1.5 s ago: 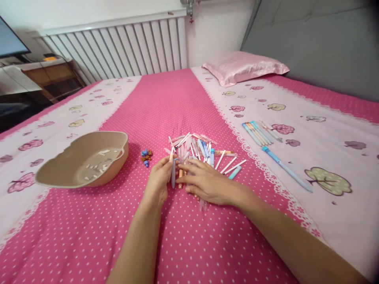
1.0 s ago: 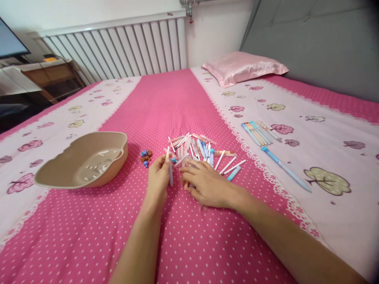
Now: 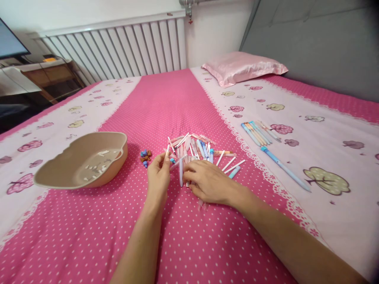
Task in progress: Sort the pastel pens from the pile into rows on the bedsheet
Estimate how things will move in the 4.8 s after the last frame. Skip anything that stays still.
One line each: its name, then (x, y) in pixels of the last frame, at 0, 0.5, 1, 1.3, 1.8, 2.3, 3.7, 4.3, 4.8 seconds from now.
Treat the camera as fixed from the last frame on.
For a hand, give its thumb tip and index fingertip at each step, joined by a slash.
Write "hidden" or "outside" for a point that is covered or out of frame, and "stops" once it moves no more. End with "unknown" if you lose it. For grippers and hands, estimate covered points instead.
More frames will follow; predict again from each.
peach pen barrel with brown end: (188, 184) (188, 182) (194, 153) (198, 150) (196, 154) (193, 156) (192, 158) (195, 158) (196, 159)
translucent pen front with refill: (167, 155) (169, 154) (176, 153) (182, 154) (185, 157) (183, 159) (185, 160) stops
left hand: (172, 154)/(173, 155) (174, 156)/(175, 152) (176, 158)/(178, 151) (178, 159)/(184, 152) (181, 161)/(187, 155) (182, 162)/(183, 160) (184, 162)/(186, 159) stops
right hand: (191, 184)/(186, 185) (190, 182)/(187, 185) (196, 152)/(189, 151) (200, 150)/(192, 148) (199, 155)/(191, 153) (198, 157)/(191, 155) (193, 158)/(191, 160) (194, 159)/(194, 160) (191, 164)/(191, 155)

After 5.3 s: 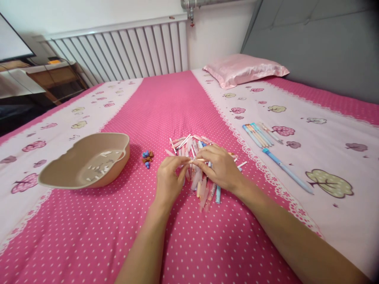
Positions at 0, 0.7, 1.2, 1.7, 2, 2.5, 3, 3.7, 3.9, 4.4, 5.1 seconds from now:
peach pen barrel with brown end: (198, 160) (199, 161) (199, 161) (199, 161) (199, 162) (198, 163) (197, 164) (198, 162) (198, 162) (199, 158) (163, 142)
left hand: (187, 163)/(190, 161) (188, 164)/(190, 161) (188, 164)/(191, 161) (188, 165)/(192, 161) (189, 165)/(192, 156) (190, 166)/(191, 164) (188, 165)/(187, 166) (190, 163)/(194, 159) (192, 165)/(194, 160) (196, 164)/(189, 173) (176, 154)/(173, 152)
right hand: (193, 161)/(196, 163) (193, 163)/(196, 162) (194, 164)/(196, 161) (193, 164)/(195, 160) (194, 163)/(195, 162) (193, 165)/(194, 165) (191, 167)/(192, 166) (191, 165)/(184, 161) (193, 165)/(188, 167) (191, 164)/(193, 169) (224, 142)/(220, 138)

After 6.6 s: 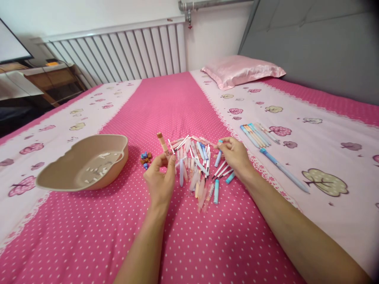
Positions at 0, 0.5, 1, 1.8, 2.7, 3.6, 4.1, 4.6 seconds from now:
peach pen barrel with brown end: (163, 144) (163, 143) (165, 143) (187, 155) (189, 155) (192, 153) (188, 150) (178, 150)
blue pen topper: (220, 142) (224, 138) (221, 140) (205, 145) (204, 149) (201, 143) (193, 138) (173, 136)
left hand: (174, 156)/(172, 156) (174, 157)/(172, 156) (176, 157)/(169, 152) (180, 159)/(182, 156) (182, 160)/(185, 155) (187, 164)/(189, 157) (188, 163)/(189, 159) (190, 163)/(186, 157)
right hand: (218, 142)/(219, 142) (219, 137)/(221, 135) (216, 142)/(217, 135) (201, 148)/(200, 142) (198, 154)/(198, 148) (203, 148)/(198, 137) (198, 152)/(196, 139) (189, 175)/(188, 168)

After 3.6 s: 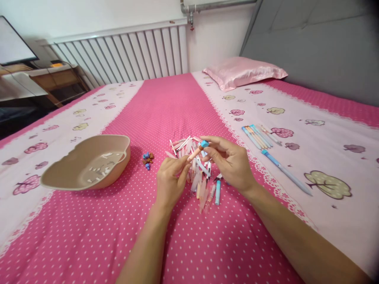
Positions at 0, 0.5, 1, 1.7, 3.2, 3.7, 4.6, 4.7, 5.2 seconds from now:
peach pen barrel with brown end: (194, 154) (190, 151) (180, 150) (193, 144) (292, 167) hidden hidden hidden hidden
translucent pen front with refill: hidden hidden hidden (198, 164) (316, 185) hidden hidden hidden hidden
blue pen topper: (204, 144) (196, 139) (175, 137) (188, 128) (277, 153) hidden hidden hidden hidden
left hand: (189, 164)/(191, 157) (190, 164)/(191, 160) (192, 164)/(188, 158) (175, 158)/(173, 154) (168, 182)/(169, 182) stops
right hand: (205, 149)/(201, 138) (200, 153)/(199, 140) (191, 175)/(190, 168) (199, 169)/(199, 165) (302, 174)/(297, 173) (261, 141)/(265, 139) (253, 141)/(258, 141) (253, 141)/(258, 141) (252, 138)/(257, 136)

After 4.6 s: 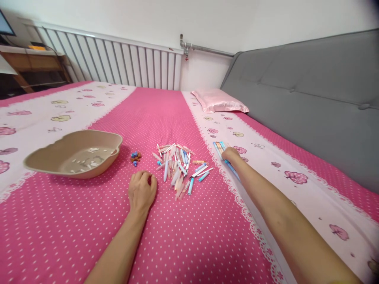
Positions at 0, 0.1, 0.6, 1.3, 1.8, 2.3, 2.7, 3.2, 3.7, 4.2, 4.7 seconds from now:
pair of peach pens: (220, 149) (220, 149) (220, 148) (174, 133) (164, 155) (151, 150) (154, 151) (136, 156) (131, 157) (137, 157) (137, 154)
left hand: (154, 175)/(154, 178) (153, 175)/(153, 178) (153, 175)/(153, 178) (162, 149)/(163, 144) (165, 157)/(172, 155) (154, 154)/(161, 155) (157, 155)/(160, 160) (140, 163)/(138, 165) (141, 163)/(130, 163) (138, 161)/(137, 162) (139, 158)/(137, 159)
right hand: (222, 155)/(225, 155) (222, 155)/(225, 155) (221, 152)/(225, 151) (173, 153)/(178, 146) (162, 165)/(165, 158) (161, 165)/(165, 160) (178, 160)/(180, 157) (178, 159)/(179, 158) (177, 160)/(177, 159) stops

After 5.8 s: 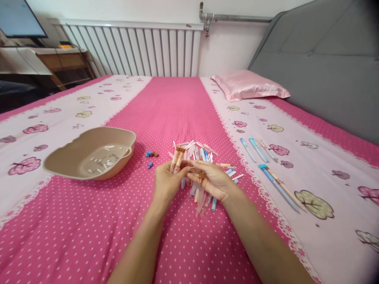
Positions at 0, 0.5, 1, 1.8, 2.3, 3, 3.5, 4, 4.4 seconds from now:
pair of peach pens: (176, 160) (176, 160) (175, 159) (172, 159) (169, 159) (168, 159) (181, 156) (191, 161) (193, 161)
brown pen toppers: (201, 177) (201, 177) (197, 176) (196, 172) (194, 170) (190, 167) (199, 156) (208, 149) (205, 150)
left hand: (192, 167)/(189, 163) (193, 165)/(190, 162) (192, 165)/(188, 163) (197, 166)/(191, 163) (191, 163)/(188, 159) (190, 163)/(186, 162) (188, 158)/(189, 160) (198, 166)/(196, 175) (197, 167)/(195, 177)
right hand: (191, 162)/(185, 162) (191, 163)/(188, 159) (188, 161)/(186, 162) (189, 157)/(189, 172) (189, 162)/(183, 162) (188, 163)/(185, 160) (200, 152)/(198, 154) (210, 148)/(207, 144) (207, 150)/(203, 144)

